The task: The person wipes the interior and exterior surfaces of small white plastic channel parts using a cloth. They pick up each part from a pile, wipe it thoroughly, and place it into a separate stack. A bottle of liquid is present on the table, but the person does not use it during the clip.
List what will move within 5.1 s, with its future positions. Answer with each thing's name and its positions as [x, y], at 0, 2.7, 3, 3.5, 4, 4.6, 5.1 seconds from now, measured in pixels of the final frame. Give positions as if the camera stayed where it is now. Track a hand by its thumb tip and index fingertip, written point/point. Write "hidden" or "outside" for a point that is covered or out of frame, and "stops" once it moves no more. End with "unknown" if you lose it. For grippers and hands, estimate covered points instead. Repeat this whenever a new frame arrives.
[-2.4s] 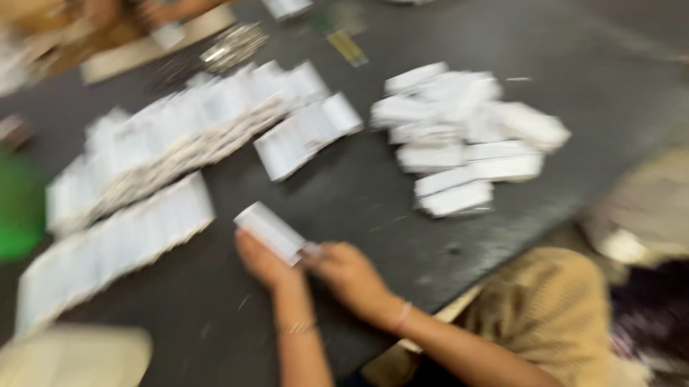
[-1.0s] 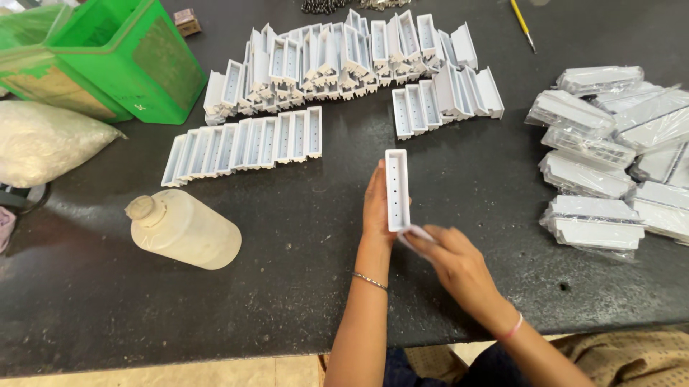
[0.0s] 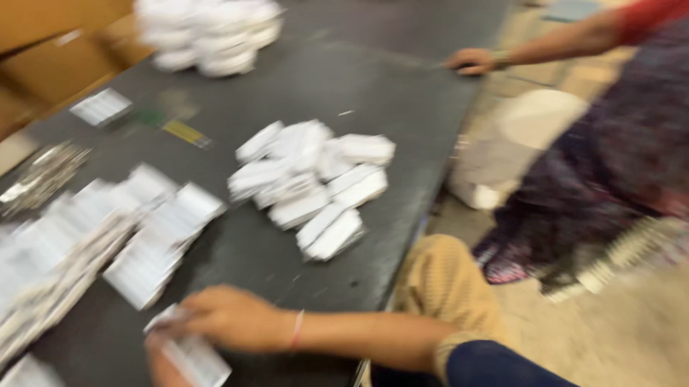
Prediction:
white plastic channel part: [194, 357] [196, 337] [211, 348] [229, 338] [201, 357] [191, 360] [186, 364]
small pale wiping cloth: [166, 318] hidden [246, 335] [225, 329] [243, 379] [239, 249] [253, 261]
left hand: [153, 335]/[171, 322] [177, 331]/[190, 318] [189, 343]/[202, 326] [199, 329]/[207, 308] [165, 363]/[171, 338] [155, 361]/[166, 336] [145, 373]/[164, 338]
right hand: [197, 337]/[171, 334] outside [270, 340]/[241, 347] [249, 329]/[216, 339] [266, 381]/[228, 386] [249, 255]/[225, 246] [258, 259]/[237, 249]

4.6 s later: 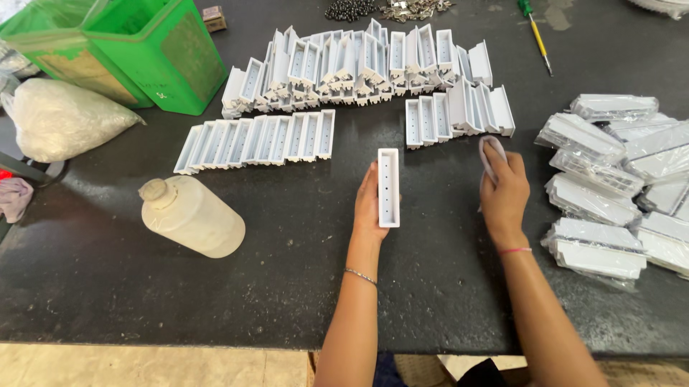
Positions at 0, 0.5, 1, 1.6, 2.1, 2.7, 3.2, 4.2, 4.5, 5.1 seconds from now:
white plastic channel part: [389, 188] [386, 186] [380, 189] [371, 192] [370, 175] [345, 125] stops
white plastic channel part: [413, 123] [413, 123] [413, 123] [413, 123] [413, 123] [413, 123] [413, 123] [401, 148] [408, 170] [393, 177]
small pale wiping cloth: [489, 157] [482, 176] [479, 176] [477, 175] [477, 176] [477, 173] [479, 172] [479, 175] [462, 184] [405, 209]
left hand: [371, 166]/[385, 161] [364, 166]/[384, 160] [374, 171]/[369, 168] [364, 173]/[360, 170] [382, 197]/[377, 171] [354, 140]/[354, 116] [389, 132]/[379, 118] [387, 159]/[391, 159] [390, 157]/[405, 157] [381, 155]/[395, 148]
right hand: [488, 169]/[484, 145] [486, 179]/[483, 157] [481, 181]/[478, 158] [478, 181]/[476, 159] [478, 180]/[476, 158] [478, 177]/[478, 156] [480, 177]/[478, 156] [480, 178]/[478, 158] [463, 186]/[459, 166] [413, 223]/[396, 205]

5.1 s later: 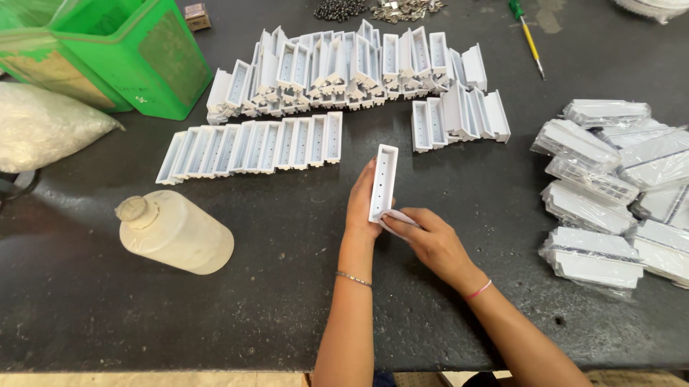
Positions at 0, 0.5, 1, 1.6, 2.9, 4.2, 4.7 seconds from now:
white plastic channel part: [383, 184] [386, 189] [398, 194] [418, 200] [405, 193] [370, 181] [411, 196]
small pale wiping cloth: [397, 219] [402, 210] [418, 192] [454, 182] [417, 198] [392, 215] [442, 181]
left hand: [371, 162]/[385, 154] [377, 167]/[389, 160] [391, 170]/[406, 166] [410, 172]/[421, 165] [395, 170]/[403, 161] [352, 164]/[361, 153] [401, 171]/[413, 164]
right hand: [406, 233]/[389, 216] [412, 221]/[396, 206] [423, 206]/[414, 189] [455, 194]/[454, 165] [417, 217]/[406, 194] [399, 231]/[381, 211] [441, 199]/[429, 177]

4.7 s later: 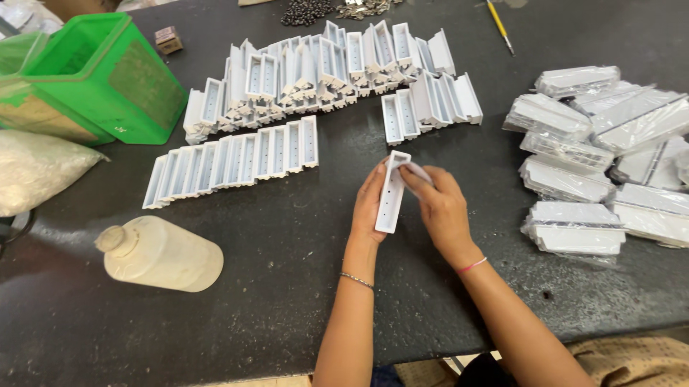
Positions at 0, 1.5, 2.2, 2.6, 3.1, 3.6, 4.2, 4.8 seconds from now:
white plastic channel part: [392, 191] [382, 188] [357, 188] [345, 187] [337, 139] [326, 130] stops
white plastic channel part: [392, 119] [392, 119] [392, 119] [392, 119] [392, 119] [392, 119] [383, 137] [372, 168]
small pale wiping cloth: [417, 173] [437, 168] [436, 175] [441, 172] [438, 171] [444, 168] [449, 164] [438, 177]
left hand: [379, 167]/[392, 158] [365, 168]/[384, 163] [355, 172]/[347, 170] [358, 189]/[329, 179] [346, 158]/[336, 158] [337, 142]/[322, 137] [377, 139]/[370, 146] [355, 166]/[368, 159]
right hand: [419, 191]/[403, 171] [443, 184]/[430, 159] [442, 184]/[429, 161] [444, 180]/[433, 160] [442, 180]/[431, 158] [446, 173]/[441, 151] [450, 167]/[449, 148] [438, 178]/[433, 161]

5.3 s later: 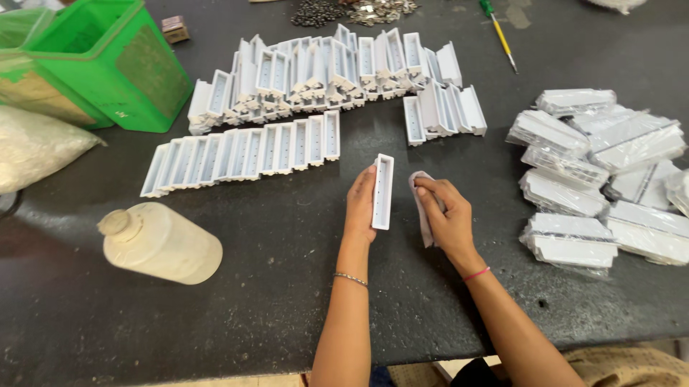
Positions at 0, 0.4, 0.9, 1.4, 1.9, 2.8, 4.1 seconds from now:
white plastic channel part: [382, 191] [404, 204] [406, 204] [399, 198] [394, 194] [378, 190] [387, 190]
small pale wiping cloth: [421, 200] [436, 195] [420, 181] [403, 207] [394, 229] [407, 246] [376, 227]
left hand: [371, 170]/[382, 167] [397, 179]/[409, 179] [398, 178]/[409, 177] [391, 174]/[403, 173] [382, 172]/[393, 170] [364, 170]/[371, 161] [375, 167]/[384, 157]
right hand: [420, 190]/[417, 181] [428, 186]/[434, 170] [428, 195]/[421, 181] [412, 212]/[404, 204] [400, 231]/[397, 223] [399, 226]/[401, 224] [392, 232]/[381, 222]

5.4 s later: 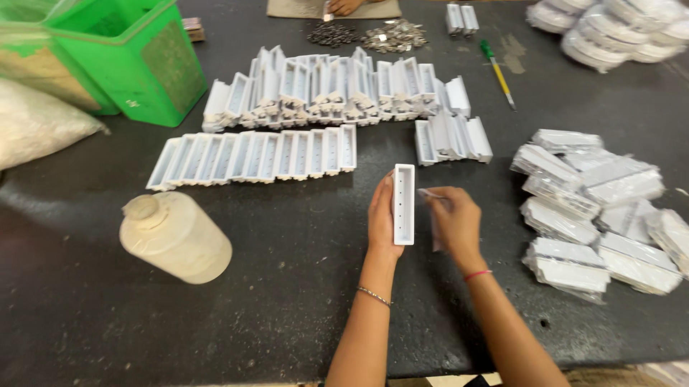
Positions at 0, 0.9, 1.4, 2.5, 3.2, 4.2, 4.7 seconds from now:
white plastic channel part: [404, 204] [371, 197] [370, 196] [378, 183] [373, 189] [379, 187] [363, 201]
small pale wiping cloth: [434, 213] [438, 215] [409, 244] [409, 203] [412, 218] [414, 235] [405, 250]
left hand: [387, 182]/[399, 173] [353, 182]/[364, 178] [344, 185]/[353, 182] [349, 169]/[365, 180] [345, 173]/[361, 181] [349, 173]/[363, 182] [337, 186]/[355, 184]
right hand: [431, 197]/[431, 189] [433, 199]/[432, 194] [399, 225]/[400, 217] [394, 196]/[399, 199] [399, 212]/[403, 214] [401, 213]/[405, 212] [391, 225]/[392, 226]

